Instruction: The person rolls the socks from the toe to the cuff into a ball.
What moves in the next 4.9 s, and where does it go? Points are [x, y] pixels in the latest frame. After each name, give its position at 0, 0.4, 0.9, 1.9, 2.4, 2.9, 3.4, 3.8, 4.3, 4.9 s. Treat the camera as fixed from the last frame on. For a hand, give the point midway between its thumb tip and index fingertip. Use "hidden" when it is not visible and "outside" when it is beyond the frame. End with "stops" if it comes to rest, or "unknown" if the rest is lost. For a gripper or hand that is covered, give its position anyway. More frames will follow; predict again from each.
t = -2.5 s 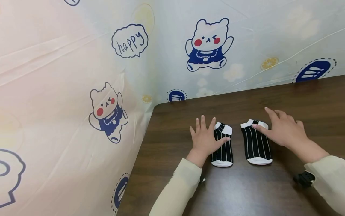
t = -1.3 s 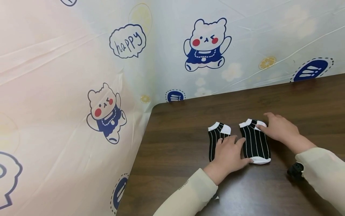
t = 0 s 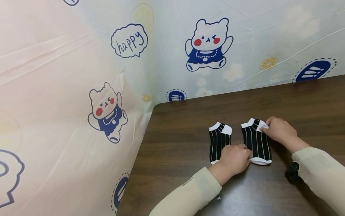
black striped ankle sock: [257, 142] [256, 141] [256, 138] [245, 134] [233, 136] [224, 139] [221, 141] [220, 142] stops
left hand: [245, 159] [242, 158] [240, 154] [232, 149] [220, 151] [213, 152] [210, 154] [209, 156] [211, 160] [212, 162]
right hand: [259, 127] [260, 126] [262, 123] [252, 118] [240, 121] [231, 124] [227, 126] stops

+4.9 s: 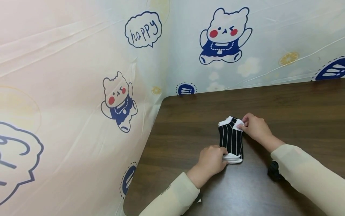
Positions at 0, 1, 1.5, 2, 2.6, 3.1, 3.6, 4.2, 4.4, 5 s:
black striped ankle sock: hidden hidden [234, 140] [233, 139] [233, 140] [234, 140] [234, 139] [234, 140] [234, 140] [236, 150]
left hand: [222, 158] [223, 158] [224, 154] [223, 154] [226, 153] [229, 156] [229, 152] [226, 149] [227, 150] [229, 152]
right hand: [238, 124] [239, 138] [233, 153] [232, 156] [234, 155] [236, 155] [235, 153] [235, 155] [235, 152] [235, 151]

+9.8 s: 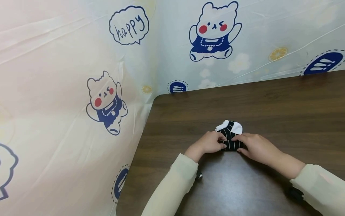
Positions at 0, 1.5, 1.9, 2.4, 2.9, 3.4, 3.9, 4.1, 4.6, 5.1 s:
black striped ankle sock: [230, 136] [231, 135] [232, 135] [232, 135] [233, 137] [234, 137] [233, 139] [233, 138] [235, 140] [237, 141]

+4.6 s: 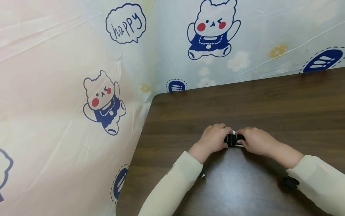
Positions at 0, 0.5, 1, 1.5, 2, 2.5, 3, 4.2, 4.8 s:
black striped ankle sock: [234, 139] [236, 140] [236, 140] [236, 142] [235, 143] [236, 132] [238, 123] [232, 117] [232, 125]
black striped ankle sock: [234, 140] [236, 141] [236, 140] [236, 142] [235, 143] [236, 132] [238, 123] [232, 118] [232, 125]
right hand: [233, 138] [233, 140] [233, 139] [232, 143] [232, 145] [235, 135] [237, 127] [233, 128] [234, 130]

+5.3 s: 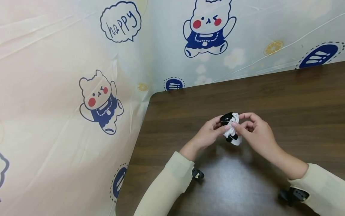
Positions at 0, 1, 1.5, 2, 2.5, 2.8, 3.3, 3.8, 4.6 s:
black striped ankle sock: [231, 128] [234, 131] [234, 131] [235, 130] [236, 131] [237, 133] [241, 140] [243, 142] [246, 142]
black striped ankle sock: [231, 128] [234, 131] [234, 131] [235, 130] [236, 131] [237, 133] [241, 140] [243, 142] [246, 142]
left hand: [225, 122] [228, 123] [231, 125] [228, 123] [229, 124] [231, 125] [236, 135] [237, 137] [239, 136]
right hand: [231, 122] [233, 127] [233, 128] [237, 124] [237, 124] [235, 124] [234, 126] [236, 125] [237, 130]

